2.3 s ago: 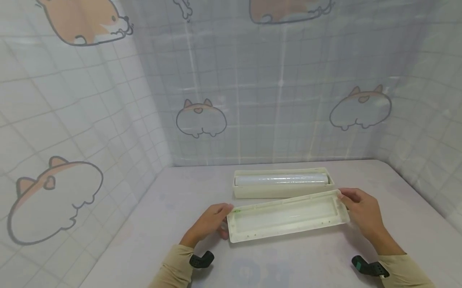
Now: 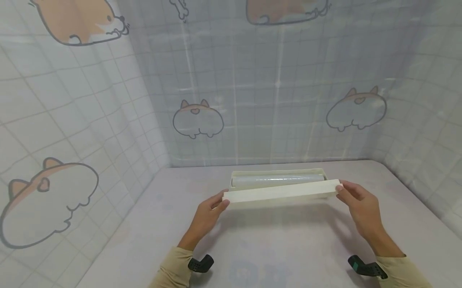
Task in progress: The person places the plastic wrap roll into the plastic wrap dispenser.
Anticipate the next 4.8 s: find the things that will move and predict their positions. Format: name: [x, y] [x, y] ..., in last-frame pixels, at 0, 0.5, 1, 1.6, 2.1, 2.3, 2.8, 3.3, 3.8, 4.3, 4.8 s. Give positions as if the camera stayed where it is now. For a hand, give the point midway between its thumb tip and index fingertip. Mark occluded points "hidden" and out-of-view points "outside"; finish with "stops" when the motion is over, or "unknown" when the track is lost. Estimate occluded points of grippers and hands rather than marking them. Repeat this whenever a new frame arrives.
white dispenser lid with green label: [282, 194] [284, 188] [286, 188] [286, 186] [286, 184] [286, 184] [285, 183] [285, 180] [284, 179] stops
left hand: [222, 197] [224, 192] [226, 190] [226, 190] [227, 191] [226, 192] [226, 191] [226, 187] stops
right hand: [334, 186] [336, 184] [337, 181] [337, 180] [336, 180] [336, 181] [336, 182] [333, 179] [332, 179] [327, 179] [326, 179]

